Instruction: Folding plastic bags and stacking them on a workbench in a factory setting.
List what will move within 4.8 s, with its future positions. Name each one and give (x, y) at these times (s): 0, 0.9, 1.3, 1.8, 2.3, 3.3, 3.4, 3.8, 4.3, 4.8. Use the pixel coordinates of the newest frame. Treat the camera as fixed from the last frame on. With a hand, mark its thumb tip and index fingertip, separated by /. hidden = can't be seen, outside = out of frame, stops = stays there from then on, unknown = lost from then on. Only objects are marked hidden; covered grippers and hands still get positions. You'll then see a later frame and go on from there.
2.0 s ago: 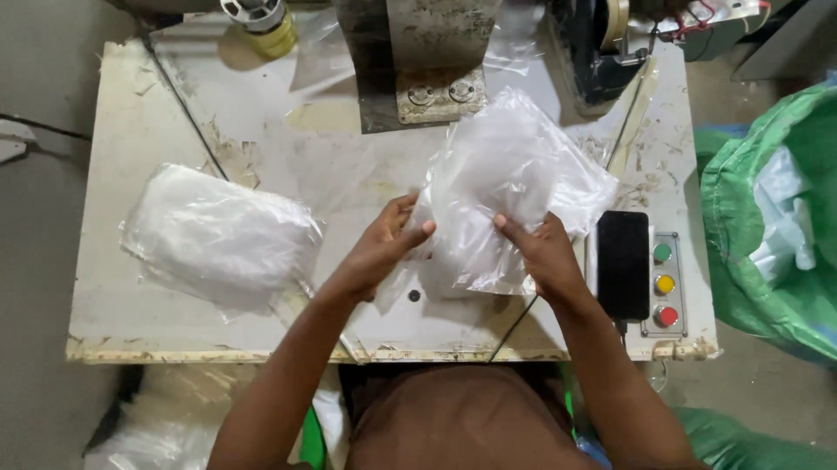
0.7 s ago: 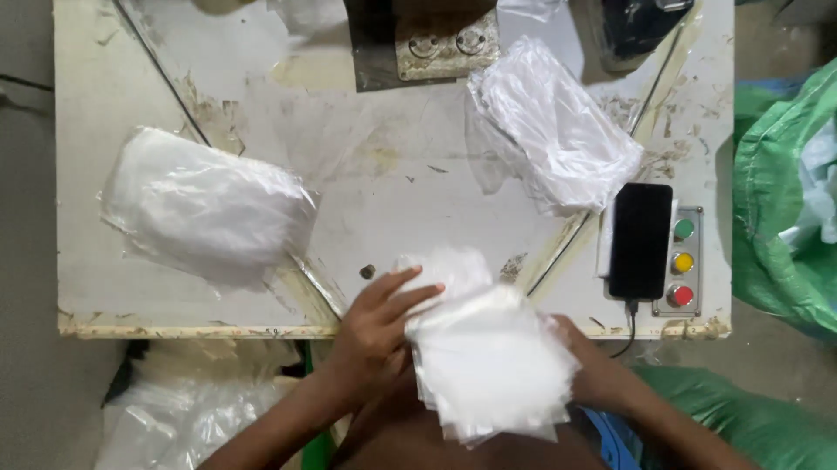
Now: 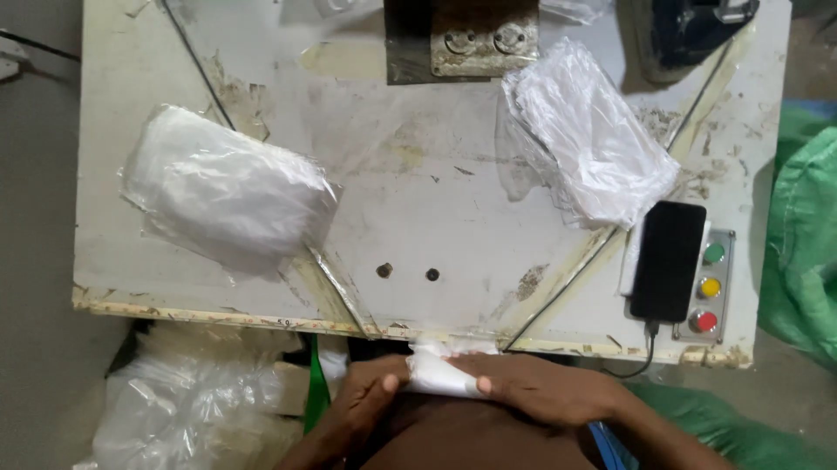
bunch of clear plastic bags: (445, 371) (460, 258) (504, 260) (408, 302) (468, 262) (442, 255) (447, 237) (453, 252) (457, 262) (463, 265)
single clear plastic bag: hidden hidden (205, 193) (265, 227) hidden hidden hidden hidden hidden hidden
left hand: (404, 378)/(431, 369) (432, 252)/(415, 207) (274, 231)/(257, 226) (318, 264)/(334, 266) (423, 279)/(417, 232) (512, 312)/(525, 290) (502, 302)/(506, 270) (472, 272)/(455, 216) (463, 273)/(450, 222) (465, 272)/(433, 218)
right hand: (477, 378)/(438, 355) (466, 284)/(482, 250) (504, 270)/(510, 247) (422, 306)/(414, 277) (504, 278)/(500, 254) (490, 267)/(482, 235) (499, 250)/(491, 234) (506, 230)/(499, 217) (452, 285)/(457, 231) (478, 268)/(478, 230)

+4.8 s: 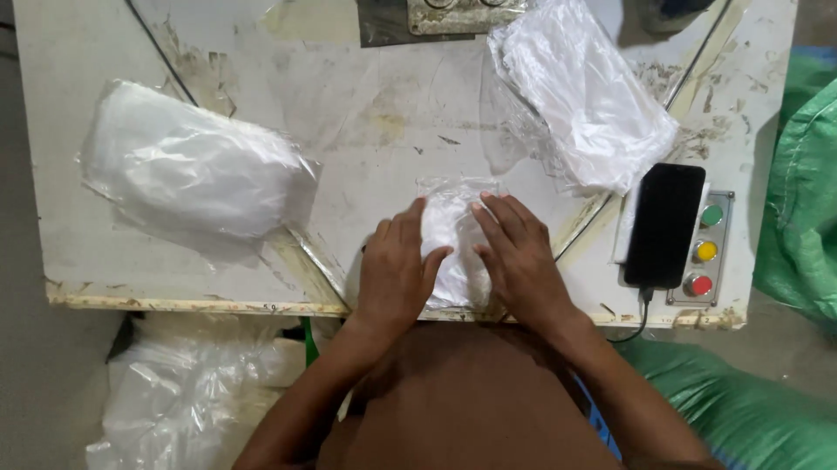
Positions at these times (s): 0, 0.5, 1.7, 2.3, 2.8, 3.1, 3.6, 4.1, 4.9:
bunch of clear plastic bags: (454, 245) (468, 302) (452, 217) (502, 204) (523, 260) stops
bunch of clear plastic bags: (582, 95) (582, 95) (582, 95) (582, 95) (574, 97) (560, 90) (553, 126) (552, 85) (448, 334)
left hand: (456, 253)/(420, 198) (468, 284)/(465, 265) (458, 267)/(474, 243) (520, 256)/(533, 246) (548, 238)/(538, 184) (558, 138)/(543, 121) (585, 133)/(547, 101) (558, 163)/(536, 140) (422, 364)/(444, 348)
right hand: (470, 248)/(469, 208) (488, 269)/(477, 269) outside (551, 220)/(552, 206) (588, 173)/(638, 131) (587, 93)/(643, 63) (576, 102)/(609, 86) (558, 117)/(567, 111) (493, 354)/(459, 306)

